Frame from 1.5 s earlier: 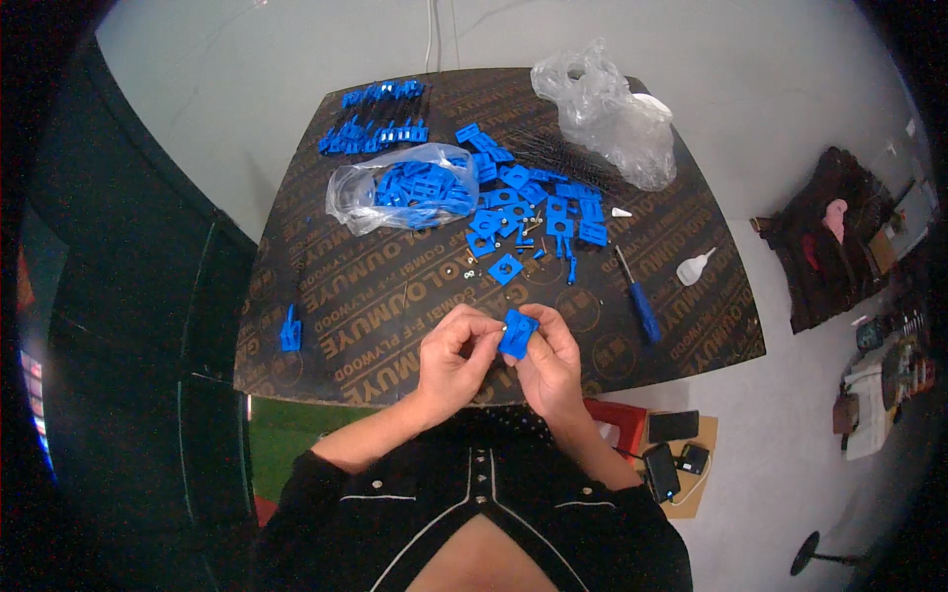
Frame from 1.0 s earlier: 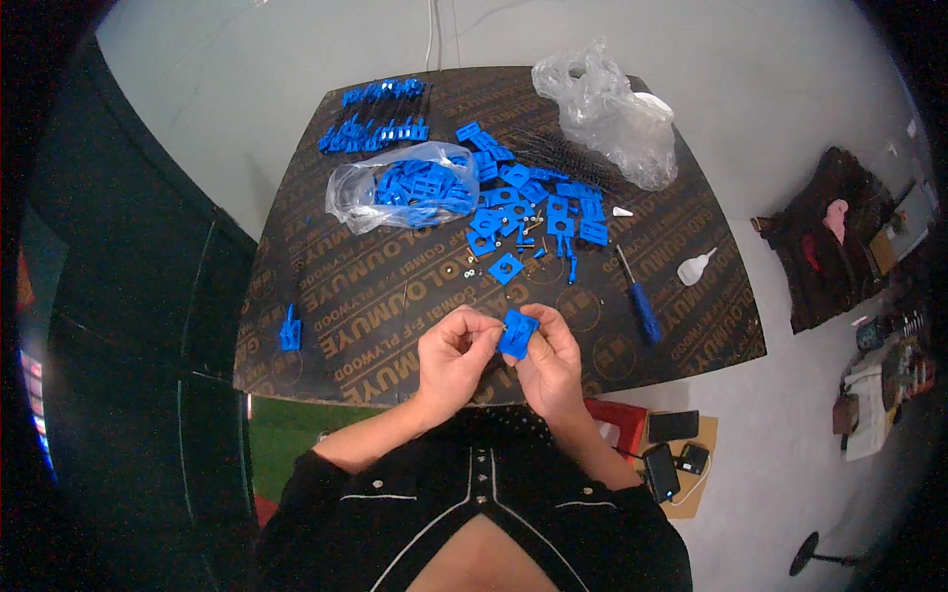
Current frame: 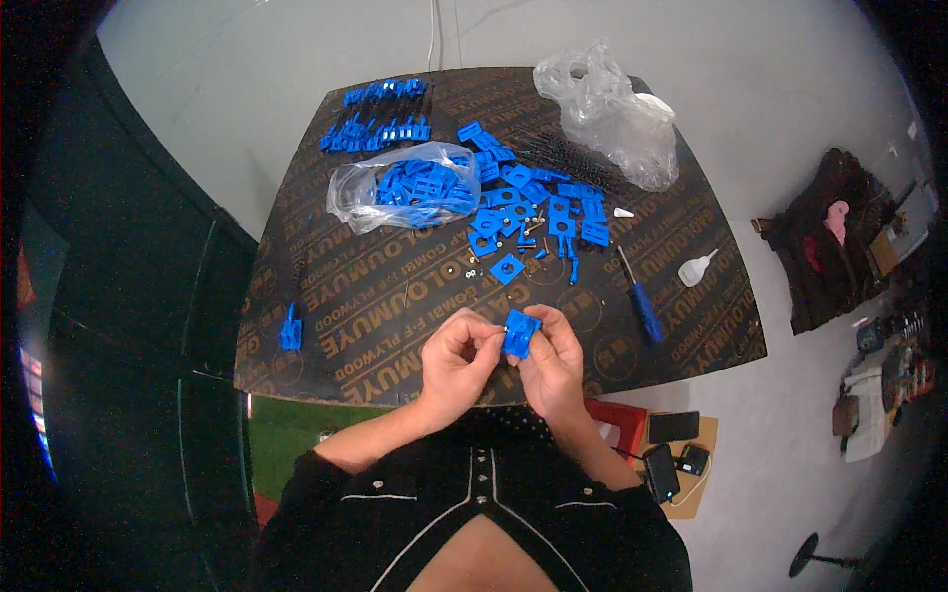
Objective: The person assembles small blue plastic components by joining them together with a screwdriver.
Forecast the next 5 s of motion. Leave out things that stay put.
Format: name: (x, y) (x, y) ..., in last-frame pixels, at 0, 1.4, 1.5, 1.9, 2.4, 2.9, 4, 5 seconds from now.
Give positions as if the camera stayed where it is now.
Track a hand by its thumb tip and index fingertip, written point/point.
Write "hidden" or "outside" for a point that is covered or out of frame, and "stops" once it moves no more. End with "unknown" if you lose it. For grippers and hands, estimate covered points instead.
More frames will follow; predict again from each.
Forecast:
blue plastic clip assembly: (520, 334) (502, 328) (500, 329) (492, 334) (478, 341) (472, 343) (483, 369) (490, 361)
left hand: (501, 338)/(499, 339) (501, 347)/(490, 322) (500, 348)/(489, 323) (492, 351)/(480, 327) (475, 358)/(467, 334) (467, 361)/(460, 336) (477, 380)/(474, 353) (481, 378)/(479, 352)
right hand: (534, 333)/(529, 310) (515, 336)/(517, 314) (512, 336)/(516, 315) (502, 344)/(509, 325) (488, 354)/(495, 332) (481, 355)/(488, 334) (493, 377)/(490, 350) (498, 371)/(494, 347)

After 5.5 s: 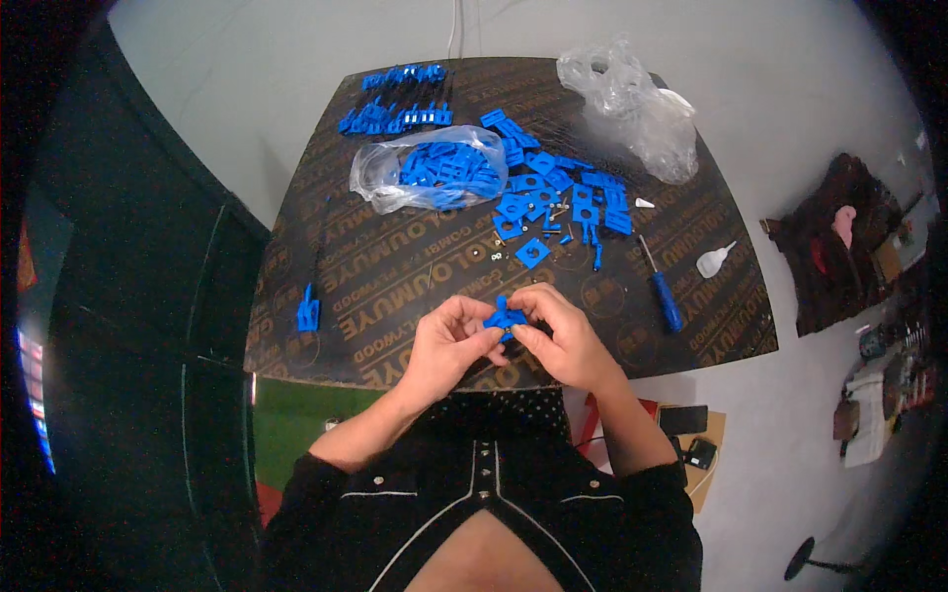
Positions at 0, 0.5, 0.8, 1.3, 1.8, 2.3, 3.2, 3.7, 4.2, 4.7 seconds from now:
blue plastic clip assembly: (505, 318) (504, 319) (508, 330) (514, 343) (509, 330) (509, 339) (517, 353) stops
left hand: (497, 332)/(494, 316) (498, 335)/(493, 316) (502, 346)/(496, 321) (508, 358)/(502, 330) (503, 345)/(499, 324) (506, 354)/(498, 328) (512, 368)/(503, 337) stops
right hand: (519, 331)/(516, 306) (518, 332)/(513, 305) (518, 342)/(516, 310) (522, 349)/(521, 322) (520, 344)/(518, 315) (521, 347)/(516, 318) (523, 357)/(524, 335) stops

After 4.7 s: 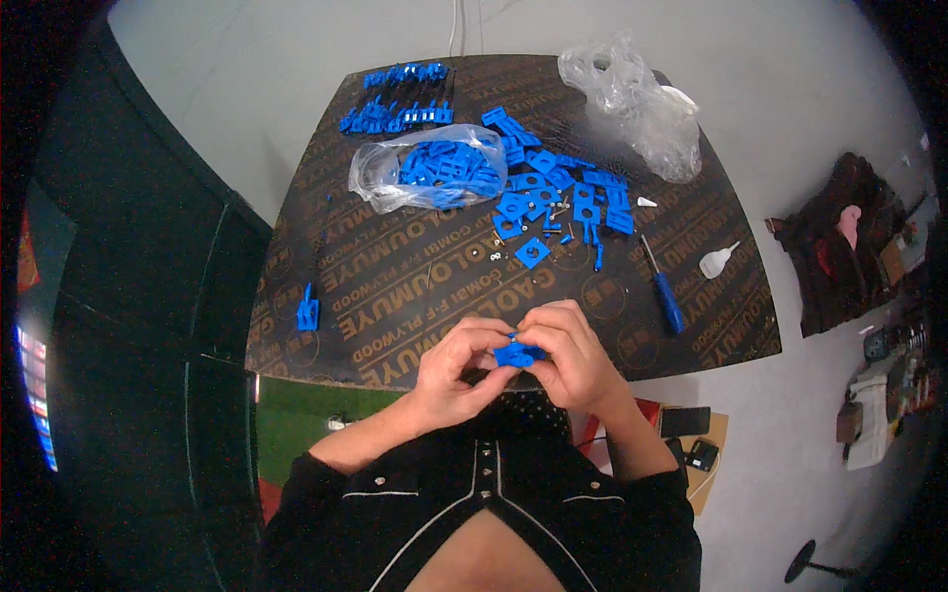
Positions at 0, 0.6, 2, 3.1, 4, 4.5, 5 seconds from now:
blue plastic clip assembly: (517, 354) (518, 357) (508, 329) (510, 333) (523, 323) (517, 348) (542, 320)
left hand: (512, 369)/(507, 340) (512, 371)/(507, 342) (501, 341)/(497, 318) (505, 350)/(502, 323) (443, 328)/(450, 318) (407, 416)/(418, 416) (458, 410)/(463, 404)
right hand: (522, 364)/(526, 334) (522, 365)/(526, 339) (520, 342)/(518, 315) (522, 347)/(520, 310) (533, 335)/(538, 312) (522, 363)/(531, 337) (549, 335)/(551, 313)

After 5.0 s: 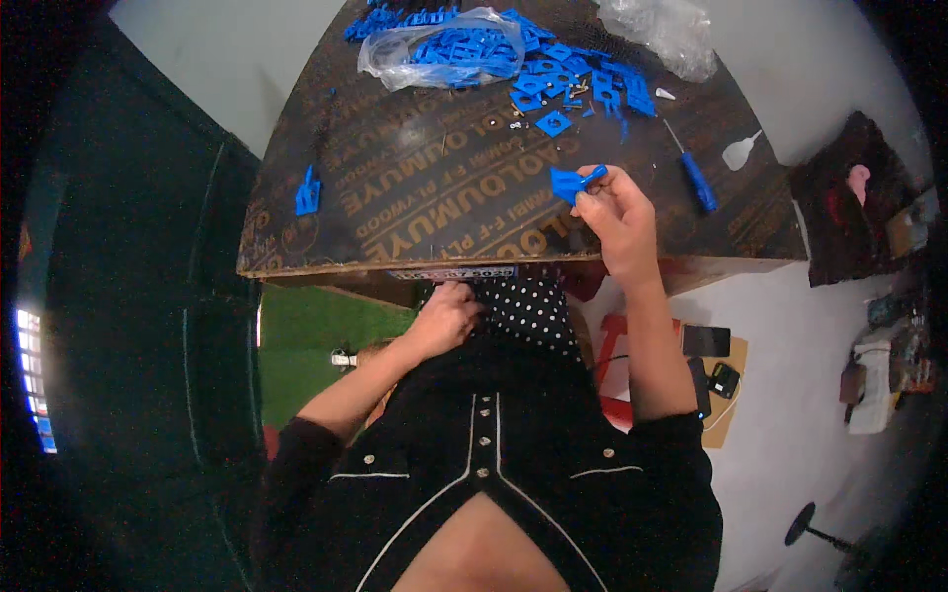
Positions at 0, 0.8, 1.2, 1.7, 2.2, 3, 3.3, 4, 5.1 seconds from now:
blue plastic clip assembly: (572, 184) (572, 195) (572, 195) (571, 197) (558, 208) (519, 173) (519, 169) stops
left hand: (470, 320)/(476, 312) (482, 335)/(479, 331) (479, 339)/(478, 339) (489, 342)/(488, 339) (502, 227)/(499, 229) (497, 163)/(492, 169) stops
right hand: (581, 198)/(581, 177) (579, 210)/(580, 186) (581, 210)/(581, 186) (577, 213)/(579, 188) (571, 226)/(571, 194) (535, 188)/(543, 160) (524, 194)/(538, 156) (539, 193)/(552, 152) (536, 192)/(546, 157)

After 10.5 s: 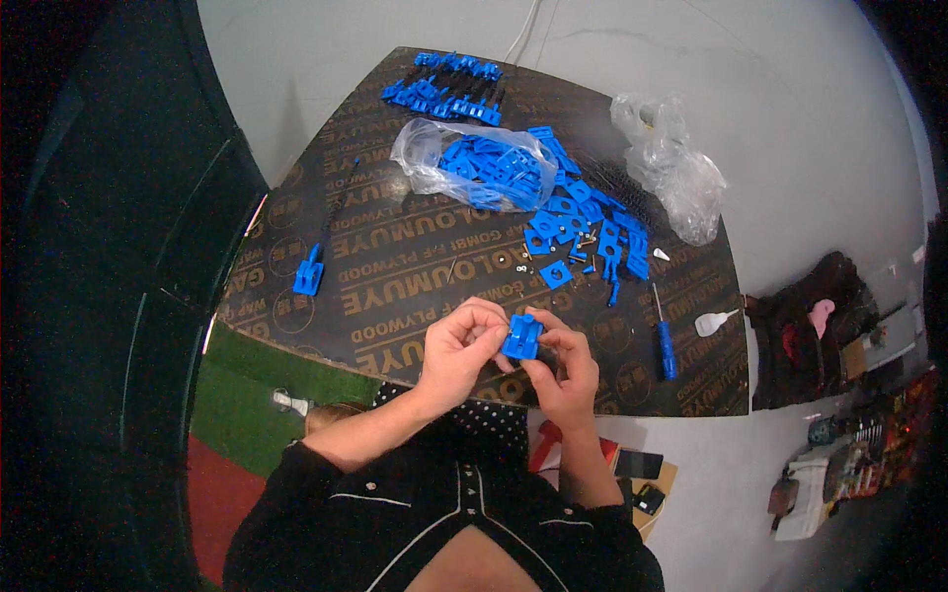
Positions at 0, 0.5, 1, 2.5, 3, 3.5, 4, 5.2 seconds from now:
blue plastic clip assembly: (523, 337) (524, 337) (523, 340) (503, 325) (499, 324) (501, 327) (505, 330) (516, 329)
blue-handled screwdriver: (664, 333) (664, 333) (664, 333) (663, 331) (582, 368) (577, 368) (578, 368) (584, 353)
left hand: (502, 330)/(505, 332) (505, 326)/(514, 319) (504, 327)/(522, 330) (482, 313)/(509, 313) (474, 310)/(504, 313) (476, 312)/(506, 316) (482, 313)/(508, 317) (495, 320)/(507, 318)
right hand: (525, 357)/(543, 336) (526, 359)/(545, 338) (524, 361)/(544, 339) (663, 350)/(675, 348) (605, 389)/(613, 367) (595, 390)/(604, 367) (599, 390)/(607, 368) (622, 367)/(618, 360)

